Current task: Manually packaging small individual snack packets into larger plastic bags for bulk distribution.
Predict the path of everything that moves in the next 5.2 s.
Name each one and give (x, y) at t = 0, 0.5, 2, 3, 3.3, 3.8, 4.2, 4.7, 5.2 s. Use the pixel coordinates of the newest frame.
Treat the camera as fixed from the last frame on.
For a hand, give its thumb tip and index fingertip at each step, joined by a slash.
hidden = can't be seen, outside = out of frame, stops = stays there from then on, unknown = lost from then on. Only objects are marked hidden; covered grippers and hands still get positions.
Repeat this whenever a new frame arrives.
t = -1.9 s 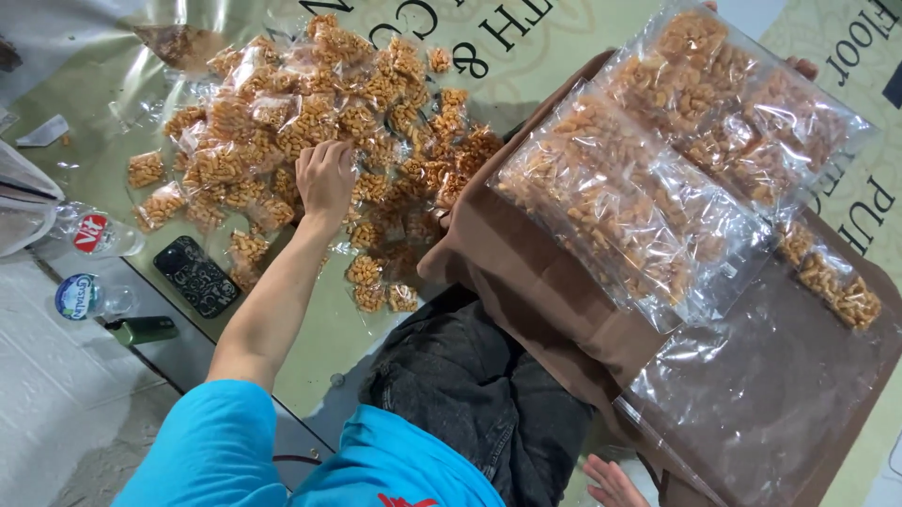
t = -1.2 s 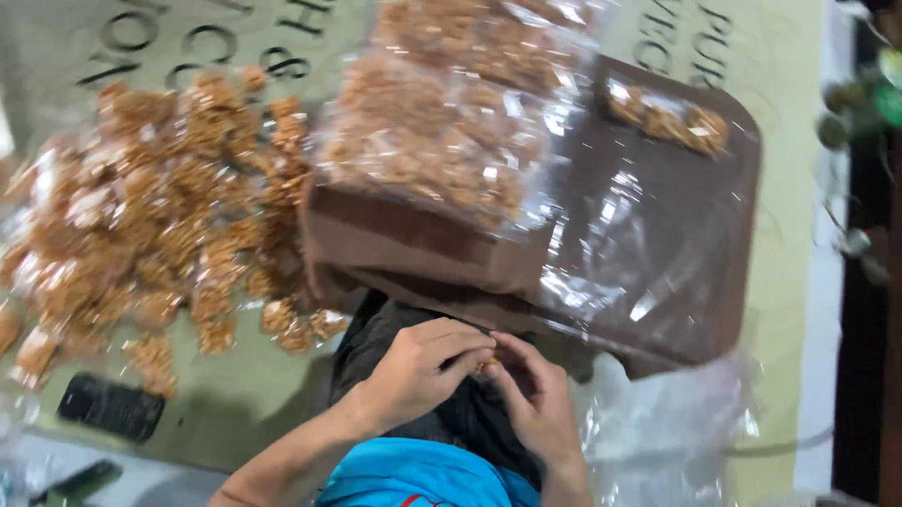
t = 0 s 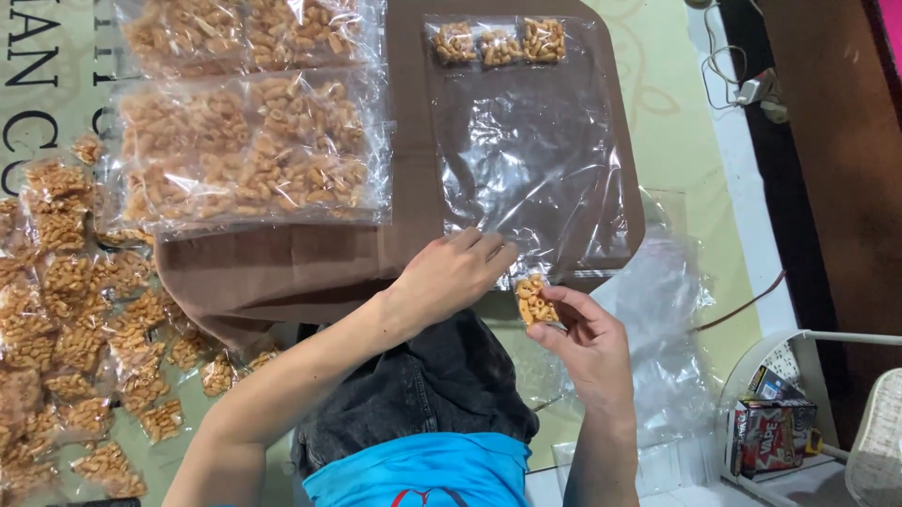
large clear plastic bag: (527, 148) (526, 149) (532, 134) stops
small snack packet: (534, 300) (539, 292) (568, 105) (577, 63) (575, 64) (581, 57) (580, 43) (584, 44) (575, 66)
left hand: (493, 248)/(499, 251) (505, 241)/(505, 247) (521, 245)/(561, 216) (529, 259)/(565, 219) (522, 257)/(565, 218) (532, 259)/(569, 218) stops
right hand: (528, 331)/(543, 293) (537, 315)/(548, 286) (516, 155)/(546, 123) (525, 94)/(569, 78) (527, 92)/(559, 84) (528, 87)/(579, 65) (525, 87)/(583, 52) (524, 86)/(582, 56) (511, 86)/(544, 49)

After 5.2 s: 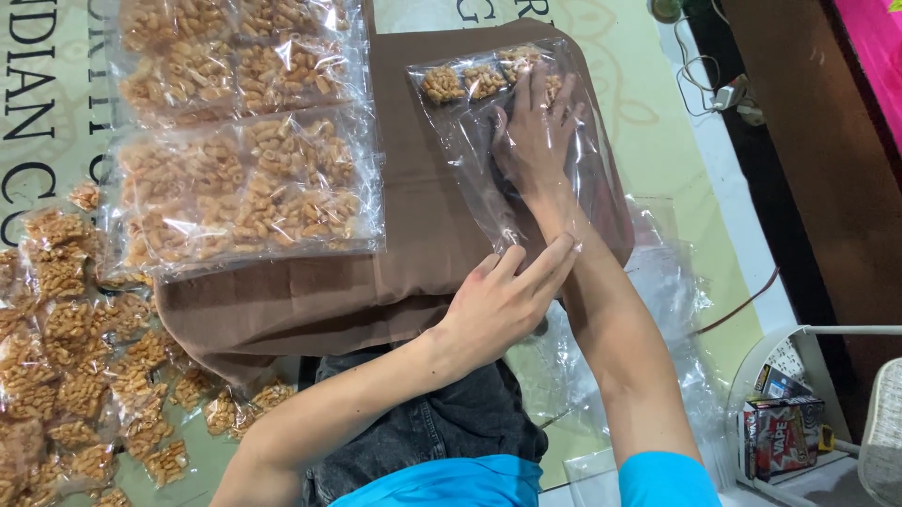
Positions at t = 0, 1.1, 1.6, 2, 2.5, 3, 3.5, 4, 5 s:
large clear plastic bag: (516, 152) (520, 151) (519, 153) (522, 152) (532, 160) (520, 170) stops
small snack packet: (558, 87) (568, 72) (559, 66) (564, 58) (557, 71) stops
left hand: (532, 284)/(568, 243) (534, 289)/(568, 244) (536, 285)/(573, 241) (537, 285)/(572, 243) (525, 283)/(546, 273) (194, 427)/(217, 402) (85, 321)/(83, 305) (72, 316)/(51, 304) (336, 438)/(311, 414)
right hand: (498, 112)/(527, 74) (510, 111)/(557, 91) (505, 118)/(540, 85) (513, 100)/(550, 69) (532, 290)/(534, 237) (440, 430)/(413, 405) (416, 396)/(396, 369) (423, 378)/(406, 357) (339, 440)/(323, 397)

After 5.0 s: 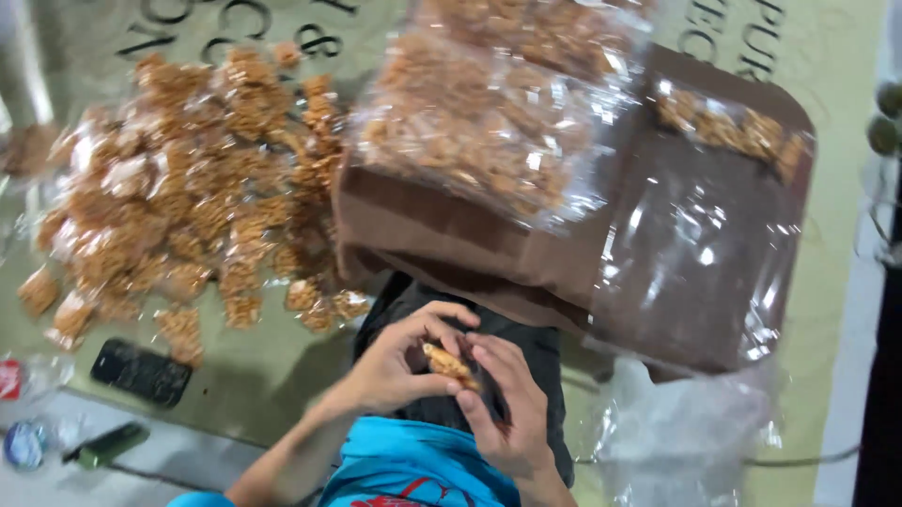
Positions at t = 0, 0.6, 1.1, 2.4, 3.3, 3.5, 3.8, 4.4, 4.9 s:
small snack packet: (450, 365) (629, 406) (703, 442) (650, 255) (654, 166) (658, 159) stops
left hand: (458, 391)/(451, 359) (631, 420)/(624, 375) (645, 378)/(661, 343) (669, 330)/(670, 322) (670, 329)/(672, 325) (672, 323)/(672, 319) (553, 379)/(574, 329) (264, 190)/(266, 159) (258, 191)/(264, 193)
right hand: (461, 394)/(471, 351) (634, 427)/(627, 401) (714, 446)/(708, 423) (658, 266)/(677, 234) (649, 212)/(670, 170) (638, 244)/(673, 213) (628, 426)/(634, 359) (617, 444)/(584, 397) (621, 451)/(590, 399)

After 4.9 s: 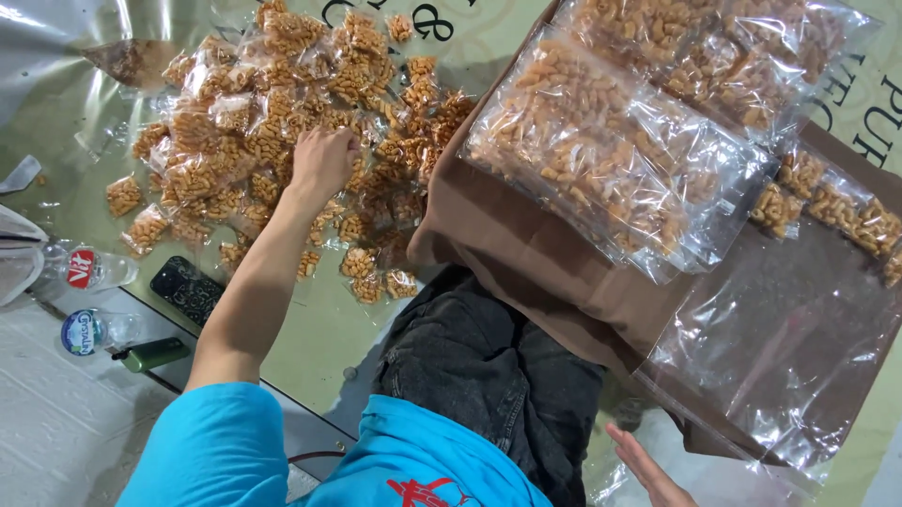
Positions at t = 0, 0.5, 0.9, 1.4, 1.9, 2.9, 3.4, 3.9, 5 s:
large clear plastic bag: (778, 324) (778, 324) (778, 324) (778, 324) (795, 325) (806, 309) (804, 312) (791, 303) (778, 303)
small snack packet: (347, 141) (456, 299) (561, 333) (637, 411) (718, 485) (761, 325) (772, 284) (803, 252) (808, 233)
left hand: (349, 148)/(353, 151) (447, 281)/(463, 269) (567, 328)/(579, 315) (625, 443)/(649, 421) (691, 386)/(724, 383) (781, 401)/(807, 404) (778, 395)/(822, 407) (784, 404)/(821, 406) (439, 352)/(457, 349)
right hand: (640, 499)/(617, 437) (521, 394)/(536, 322) (555, 329)/(557, 302) (628, 412)/(624, 386) (710, 501)/(732, 473) (707, 348)/(737, 322) (703, 321)/(762, 294) (736, 271)/(789, 257) (604, 498)/(583, 444)

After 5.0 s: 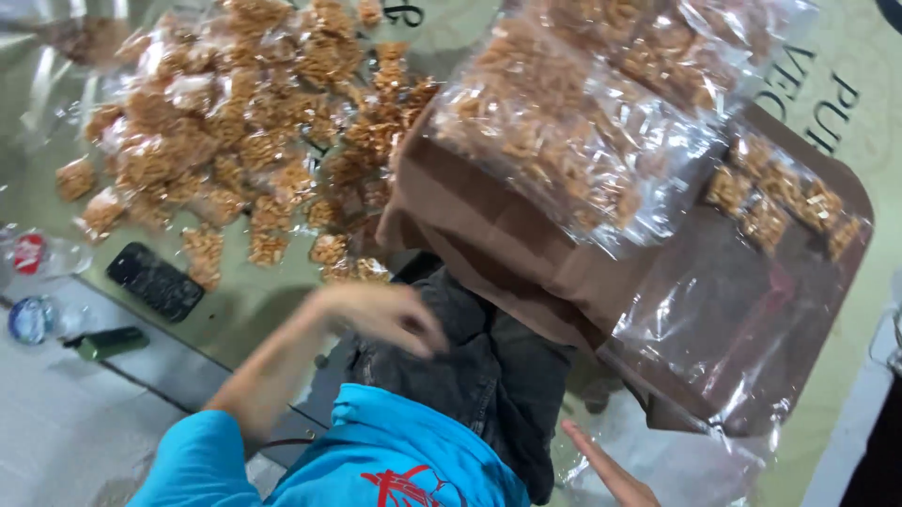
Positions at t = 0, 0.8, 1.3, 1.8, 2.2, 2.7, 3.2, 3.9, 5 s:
small snack packet: hidden hidden (372, 105) (364, 97) (333, 133) (387, 186) (530, 298) (586, 301) (614, 341)
left hand: (422, 348)/(439, 346) (366, 120)/(361, 93) (368, 123)/(359, 116) (363, 113)/(355, 117) (344, 140)/(343, 130) (358, 198)/(360, 184) (513, 312)/(513, 302) (576, 326)/(571, 326) (604, 351)/(604, 343)
right hand: (582, 489)/(563, 437) (555, 464)/(555, 406) (569, 450)/(554, 404) (555, 467)/(553, 406) (545, 470)/(534, 402) (470, 387)/(472, 320) (543, 320)/(534, 305) (605, 341)/(585, 332) (615, 374)/(632, 375)

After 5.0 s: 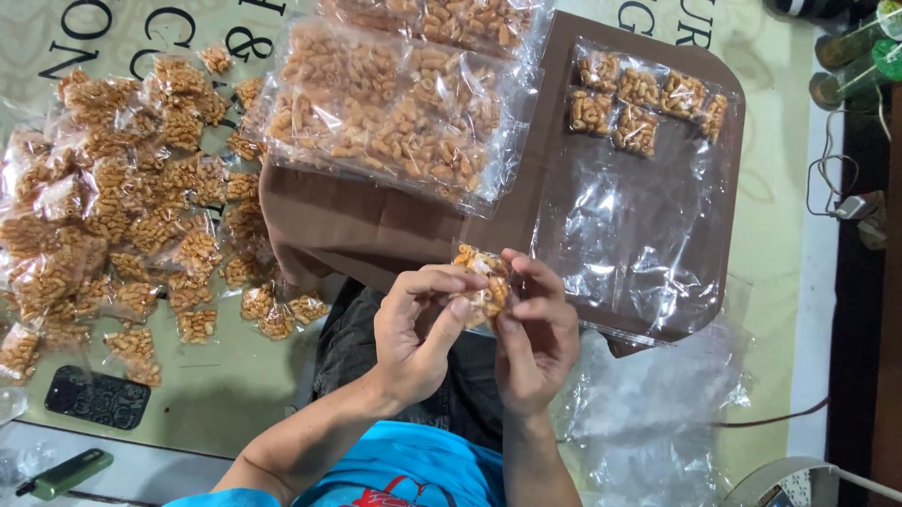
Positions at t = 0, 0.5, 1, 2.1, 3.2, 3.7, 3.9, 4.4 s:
large clear plastic bag: (631, 194) (631, 194) (631, 194) (666, 191) (683, 199) (704, 219) stops
small snack packet: (482, 286) (485, 328) (619, 380) (644, 254) hidden (663, 361) (644, 355) (600, 338)
left hand: (466, 300)/(465, 291) (467, 318)/(482, 308) (578, 346)/(594, 313) (650, 273)/(684, 275) (688, 308)/(710, 266) (682, 368)/(688, 321) (659, 349)/(666, 319) (602, 362)/(594, 352)
right hand: (501, 315)/(514, 310) (479, 421)/(501, 329) (629, 393)/(639, 382) (627, 256)/(649, 246) (632, 318)/(627, 310) (646, 363)/(643, 349) (633, 371)/(635, 338) (617, 366)/(606, 364)

